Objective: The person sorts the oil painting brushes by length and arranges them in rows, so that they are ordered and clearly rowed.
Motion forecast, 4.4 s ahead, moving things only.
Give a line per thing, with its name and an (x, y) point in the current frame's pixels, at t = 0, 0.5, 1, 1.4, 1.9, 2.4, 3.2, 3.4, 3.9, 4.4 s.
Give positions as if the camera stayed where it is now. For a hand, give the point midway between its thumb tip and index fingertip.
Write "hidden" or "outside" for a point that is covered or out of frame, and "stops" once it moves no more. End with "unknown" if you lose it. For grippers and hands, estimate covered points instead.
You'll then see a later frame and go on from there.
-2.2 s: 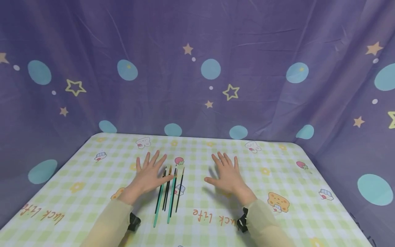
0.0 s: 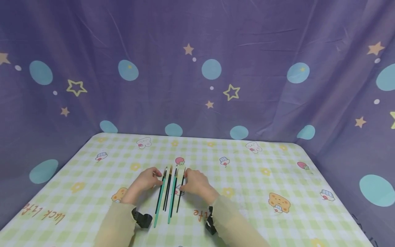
short black brush with yellow bristles: (180, 191) (179, 191) (183, 186) (186, 184) (189, 179) (200, 168) (210, 161) stops
right hand: (178, 183) (177, 184) (178, 182) (181, 181) (183, 178) (196, 165) (206, 158) stops

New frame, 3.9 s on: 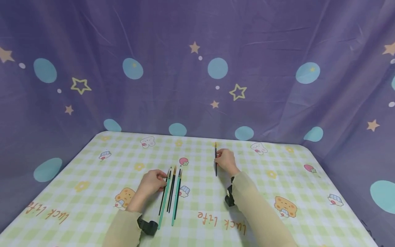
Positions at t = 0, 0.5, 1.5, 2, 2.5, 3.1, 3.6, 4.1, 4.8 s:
dark green brush with yellow bristles: (178, 196) (178, 196) (178, 196) (178, 196) (178, 196) (178, 196) (177, 196) (182, 196) (186, 194)
right hand: (212, 157) (212, 157) (209, 157) (200, 166) (184, 177) (176, 185) (175, 187) (177, 189) (178, 188)

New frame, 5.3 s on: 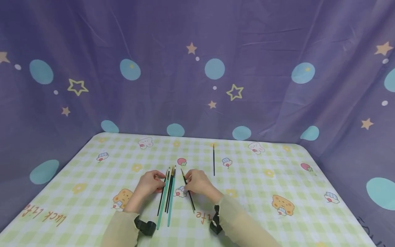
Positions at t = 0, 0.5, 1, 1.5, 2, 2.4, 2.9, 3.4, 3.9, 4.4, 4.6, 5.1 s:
dark green brush with yellow bristles: (188, 189) (196, 182) (206, 175) (215, 170) (219, 164) (219, 160) stops
right hand: (180, 184) (189, 176) (199, 169) (211, 163) (215, 158) (215, 156) (215, 155) (214, 156) (212, 157) (194, 166) (189, 170) (173, 181)

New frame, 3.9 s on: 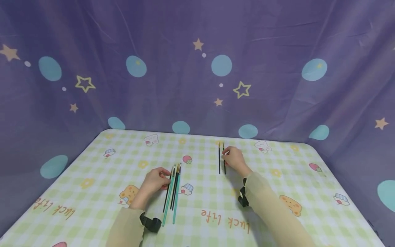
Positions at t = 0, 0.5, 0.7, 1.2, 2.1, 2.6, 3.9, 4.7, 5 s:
long teal brush: (177, 193) (177, 193) (177, 193) (177, 193) (178, 193) (182, 191) (192, 194) (212, 202) (216, 207)
right hand: (218, 155) (200, 164) (194, 168) (178, 179) (174, 187) (176, 184) (187, 182) (207, 189) (211, 191)

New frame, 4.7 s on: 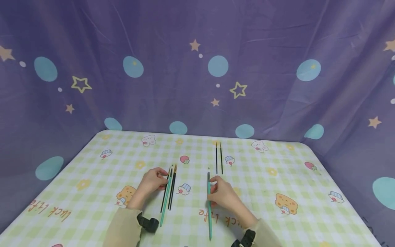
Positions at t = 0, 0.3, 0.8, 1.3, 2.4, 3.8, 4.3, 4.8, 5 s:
long teal brush: (209, 202) (214, 206) (218, 207) (218, 209) (220, 209) (220, 194) stops
right hand: (204, 188) (208, 191) (212, 193) (212, 194) (213, 190) (172, 177) (170, 179) stops

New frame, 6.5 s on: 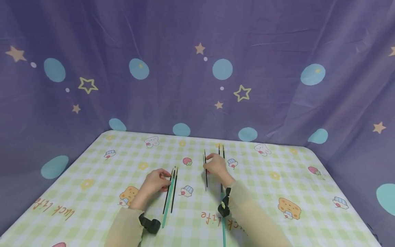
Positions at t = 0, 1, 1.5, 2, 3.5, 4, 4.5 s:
thin black fine-tipped brush: (206, 169) (228, 159) stops
right hand: (201, 163) (224, 155) (226, 155) (226, 156) (176, 178) (171, 184) (172, 186)

